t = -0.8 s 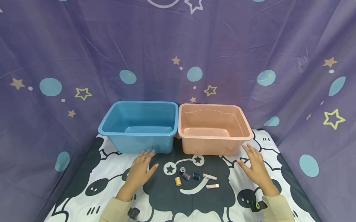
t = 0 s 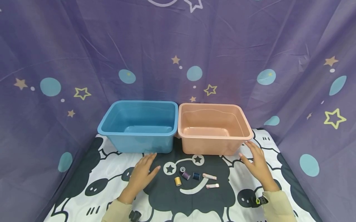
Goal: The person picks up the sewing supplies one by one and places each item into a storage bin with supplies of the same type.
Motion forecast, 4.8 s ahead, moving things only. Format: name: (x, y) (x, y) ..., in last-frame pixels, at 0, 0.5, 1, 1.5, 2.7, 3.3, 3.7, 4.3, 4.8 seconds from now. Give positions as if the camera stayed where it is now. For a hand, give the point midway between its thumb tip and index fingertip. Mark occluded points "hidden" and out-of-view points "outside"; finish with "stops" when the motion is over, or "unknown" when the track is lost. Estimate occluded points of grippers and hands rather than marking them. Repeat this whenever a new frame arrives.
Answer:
left hand: (153, 161) (157, 162) (160, 165) (164, 167) (171, 174) (171, 175) (172, 175) (174, 177) (174, 178)
right hand: (238, 148) (238, 146) (238, 144) (237, 141) (234, 137) stops

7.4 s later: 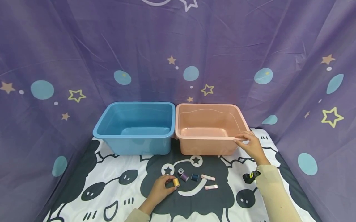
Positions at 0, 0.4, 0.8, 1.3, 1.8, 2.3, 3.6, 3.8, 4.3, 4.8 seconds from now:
yellow thread spool: (176, 183) (176, 182) (176, 182) (177, 182) (177, 181) (179, 181) (181, 175) (182, 174) (182, 173) (182, 169)
left hand: (172, 183) (173, 183) (173, 183) (173, 182) (174, 181) (176, 181) (178, 175) (178, 175) (180, 173) (179, 170)

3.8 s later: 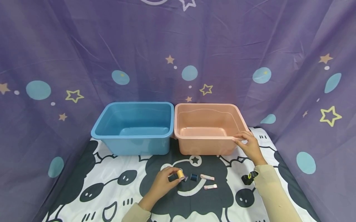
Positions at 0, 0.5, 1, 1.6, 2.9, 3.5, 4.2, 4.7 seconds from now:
yellow thread spool: (181, 175) (181, 173) (182, 169) (183, 166) (184, 162) (184, 160) (185, 158) (186, 156)
left hand: (177, 175) (179, 173) (178, 170) (179, 167) (179, 164) (180, 161) (180, 159) (182, 157)

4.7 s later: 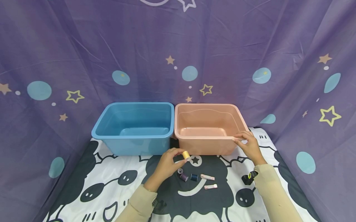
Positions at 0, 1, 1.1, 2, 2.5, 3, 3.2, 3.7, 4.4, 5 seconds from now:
yellow thread spool: (186, 155) (186, 152) (186, 152) (186, 147) (189, 145) (188, 141) (187, 140) (186, 135) (186, 130) (187, 128)
left hand: (182, 157) (181, 153) (181, 153) (183, 147) (185, 145) (184, 141) (183, 140) (181, 135) (182, 131) (182, 128)

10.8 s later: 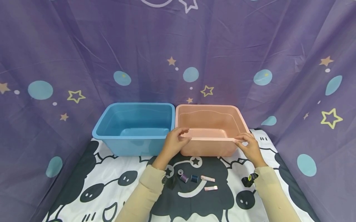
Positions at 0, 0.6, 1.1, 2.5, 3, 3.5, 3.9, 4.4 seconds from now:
left hand: (186, 134) (185, 138) (184, 142) (181, 159) (180, 164) (178, 166) (177, 167) (177, 168)

